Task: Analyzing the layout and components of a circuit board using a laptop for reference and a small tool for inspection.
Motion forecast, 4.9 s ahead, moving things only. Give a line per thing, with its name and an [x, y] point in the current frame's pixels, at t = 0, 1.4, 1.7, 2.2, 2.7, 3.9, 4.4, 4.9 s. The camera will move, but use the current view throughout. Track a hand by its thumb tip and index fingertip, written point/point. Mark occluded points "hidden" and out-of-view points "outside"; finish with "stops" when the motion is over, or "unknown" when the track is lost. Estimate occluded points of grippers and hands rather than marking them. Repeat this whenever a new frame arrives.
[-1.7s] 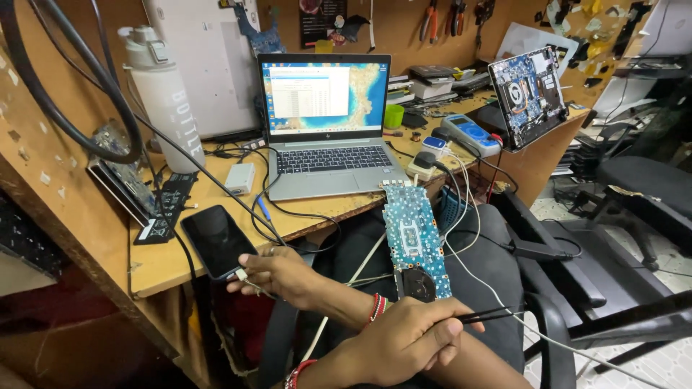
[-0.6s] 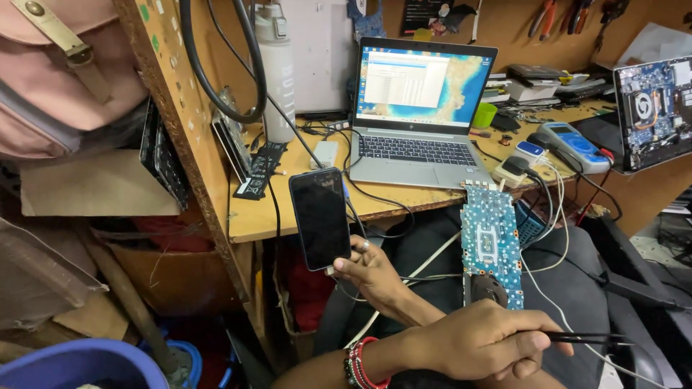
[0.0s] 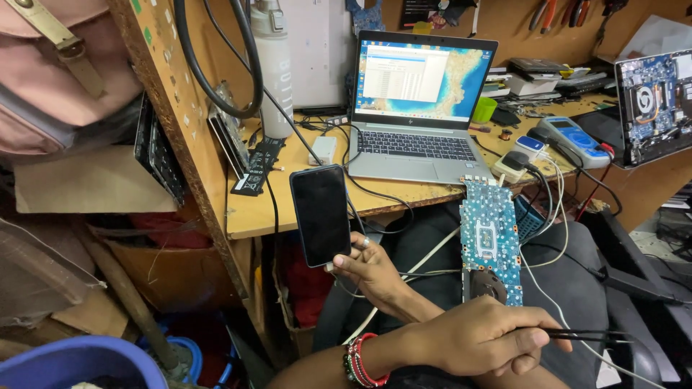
black smartphone: [321, 215] [370, 192] [375, 195] [373, 199] [374, 199] [306, 197] stops
black tweezers: [578, 335] [481, 254] [497, 277] [500, 279] [501, 279] [475, 263] [477, 205] [516, 225]
left hand: [545, 334]/[567, 347] [490, 269]/[498, 285] [506, 289]/[514, 303] [506, 292]/[513, 307] [508, 292]/[515, 307] [482, 268]/[490, 285] [484, 213]/[499, 204] [436, 173]/[433, 158]
right hand: [335, 260]/[337, 245] [379, 244]/[384, 226] [383, 248]/[388, 234] [382, 252]/[383, 232] [382, 252]/[383, 234] [336, 217]/[330, 237] [482, 222]/[461, 217] [521, 243]/[503, 238]

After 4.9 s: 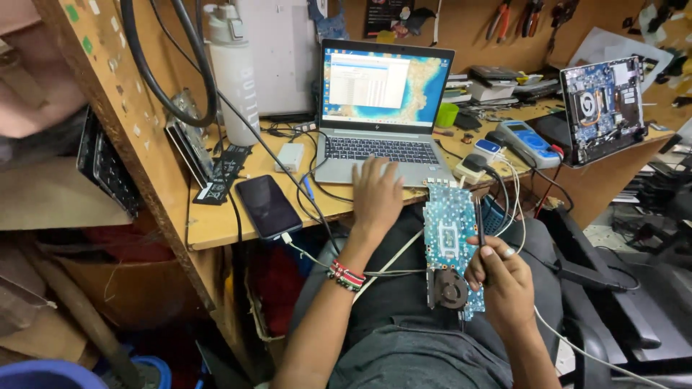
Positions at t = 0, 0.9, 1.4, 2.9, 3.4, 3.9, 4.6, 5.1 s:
black tweezers: [480, 228] [452, 245] [452, 241] hidden hidden hidden hidden hidden
left hand: [403, 178]/[400, 163] [384, 182]/[375, 163] [382, 182]/[374, 161] [378, 183]/[376, 165] [379, 187]/[380, 170] stops
right hand: [486, 245]/[468, 241] [457, 254]/[445, 259] [459, 249]/[441, 259] [281, 335]/[289, 322] [285, 339]/[293, 326] stops

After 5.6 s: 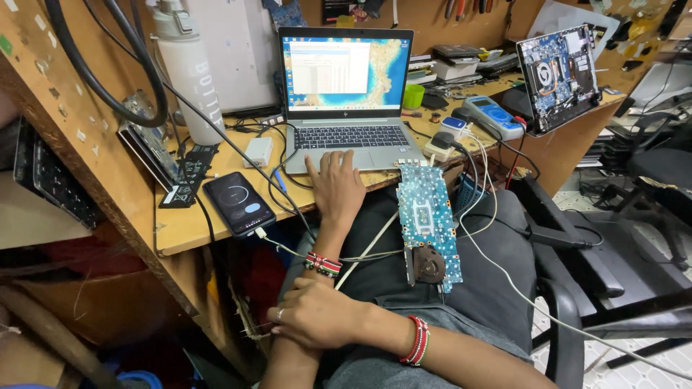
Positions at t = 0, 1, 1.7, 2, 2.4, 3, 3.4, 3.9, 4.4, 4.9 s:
right hand: [273, 332]/[280, 321] [294, 320]/[243, 309] [294, 317]/[245, 303] [294, 319]/[244, 306] stops

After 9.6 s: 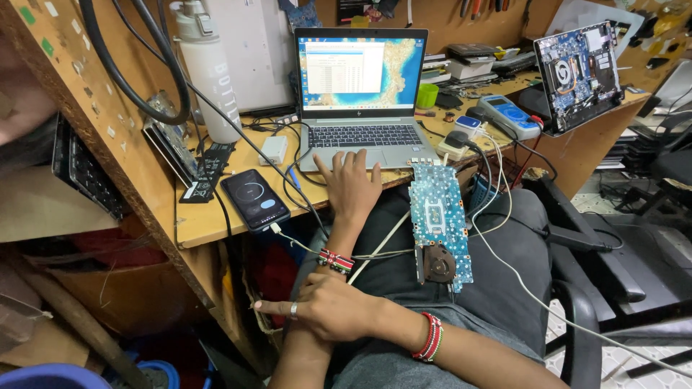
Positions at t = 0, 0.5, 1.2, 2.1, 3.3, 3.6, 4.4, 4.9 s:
black tweezers: hidden hidden hidden hidden hidden hidden [485, 194] [512, 210]
right hand: [308, 315]/[259, 307] [307, 316]/[259, 306] [307, 315]/[259, 306] [307, 316]/[259, 307] [479, 373]/[449, 343] [502, 237]/[488, 171] [479, 211]/[478, 195] [507, 211]/[503, 203]

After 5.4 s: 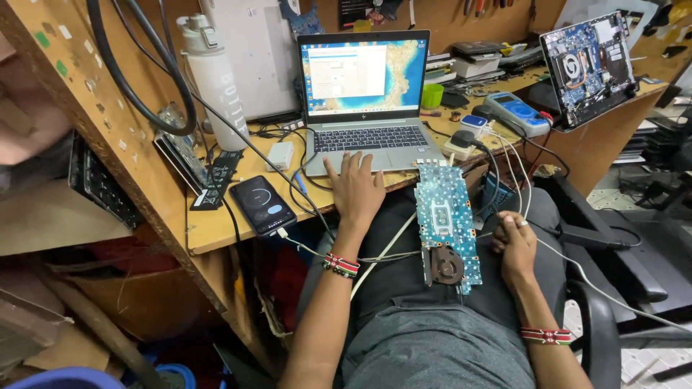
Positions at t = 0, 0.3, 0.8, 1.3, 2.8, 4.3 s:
black tweezers: [492, 210] [489, 206] [474, 208] [472, 209] stops
right hand: [509, 216]/[500, 215] [505, 218]/[501, 212] [494, 222]/[492, 216] stops

